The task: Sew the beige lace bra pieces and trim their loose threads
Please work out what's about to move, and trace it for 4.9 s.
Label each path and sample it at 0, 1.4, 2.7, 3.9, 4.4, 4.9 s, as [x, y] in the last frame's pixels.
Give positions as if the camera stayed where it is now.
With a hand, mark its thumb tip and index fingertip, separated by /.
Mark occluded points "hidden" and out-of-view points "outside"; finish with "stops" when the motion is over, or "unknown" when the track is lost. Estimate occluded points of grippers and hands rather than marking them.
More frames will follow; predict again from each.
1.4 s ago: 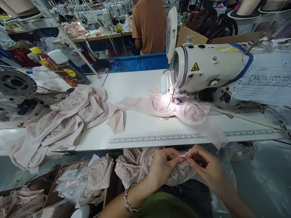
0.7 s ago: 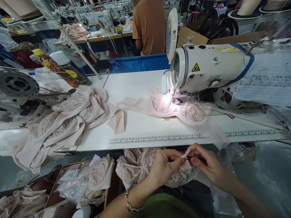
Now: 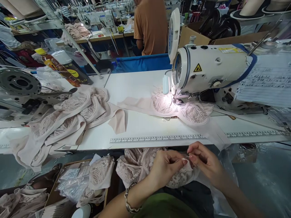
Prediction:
beige lace bra: [183, 173] [180, 166] [166, 181] [155, 143] stops
black thread snips: hidden [238, 151] [186, 158] [189, 111] [186, 112] [184, 113]
left hand: [190, 159]/[188, 166] [161, 164]/[161, 159] [137, 175]/[137, 181] [168, 111]/[169, 115] [165, 109]/[170, 110] [162, 107]/[169, 108]
right hand: [190, 151]/[189, 154] [218, 147]/[218, 149] [176, 157]/[185, 167] [188, 108]/[183, 107] [188, 109]/[176, 107] [190, 110]/[177, 107]

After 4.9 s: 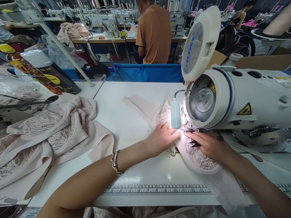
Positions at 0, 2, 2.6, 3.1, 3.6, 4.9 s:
beige lace bra: [182, 137] [183, 140] [179, 140] [178, 138] [176, 134] [169, 125]
black thread snips: [195, 144] [195, 143] [193, 143] [198, 146] [200, 150] [200, 151]
left hand: [166, 134]/[174, 136] [176, 142]/[180, 135] [170, 132]/[176, 133] [181, 149]/[180, 149] [183, 148]/[178, 148] [177, 136]/[176, 139]
right hand: [202, 141]/[184, 134] [202, 141]/[183, 134] [198, 141]/[182, 133] [199, 143]/[185, 137] [204, 143]/[185, 141] [201, 143]/[182, 138]

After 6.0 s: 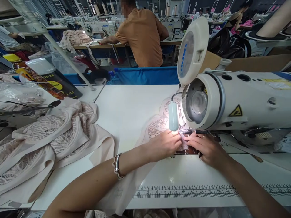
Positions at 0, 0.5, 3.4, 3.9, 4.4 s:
beige lace bra: [163, 120] [162, 119] [160, 113] stops
beige lace bra: [39, 128] [39, 128] hidden hidden outside
left hand: [177, 143]/[175, 146] [174, 142]/[180, 141] unknown

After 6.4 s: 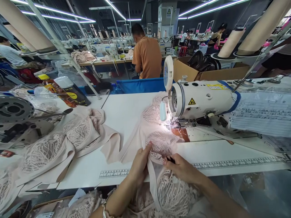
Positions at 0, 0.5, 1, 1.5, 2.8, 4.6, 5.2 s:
beige lace bra: [164, 163] [159, 163] [163, 159] [183, 150] [178, 154] [175, 150] [176, 145]
black thread snips: [170, 159] [167, 165] [173, 160] [183, 132] [175, 139] [184, 151] [182, 140]
left hand: [154, 142]/[159, 151] [151, 141]/[148, 157] [138, 130]/[139, 121] [179, 146]/[180, 139] [175, 146]/[173, 130] [173, 145]/[170, 140] [174, 142]/[171, 142]
right hand: [161, 158]/[171, 165] [157, 162]/[167, 172] [169, 160]/[173, 168] [182, 132]/[182, 133] [182, 136]/[172, 129] [184, 144]/[183, 150] [187, 139]/[173, 129]

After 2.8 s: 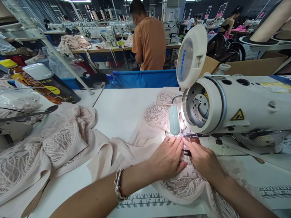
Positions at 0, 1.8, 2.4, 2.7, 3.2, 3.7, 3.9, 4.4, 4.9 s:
beige lace bra: [191, 176] [188, 170] [187, 161] [187, 161] [186, 158] [187, 157] stops
black thread snips: [187, 153] [200, 174] [195, 154] [195, 153] [196, 151] [201, 150] [203, 155] [199, 150] [204, 159]
left hand: [187, 163]/[183, 141] [185, 163]/[180, 155] [186, 160]/[181, 157] [186, 159]/[178, 154] [186, 160]/[177, 148] [186, 158]/[181, 146] [187, 162]/[179, 148] [190, 164]/[180, 144] [190, 166]/[181, 147]
right hand: [196, 149]/[183, 139] [200, 164]/[198, 170] [202, 153]/[183, 138] [203, 152]/[183, 138] [198, 147]/[182, 139] [198, 147]/[188, 140] [206, 151]/[190, 143] [206, 145]/[184, 138] [207, 148]/[189, 146]

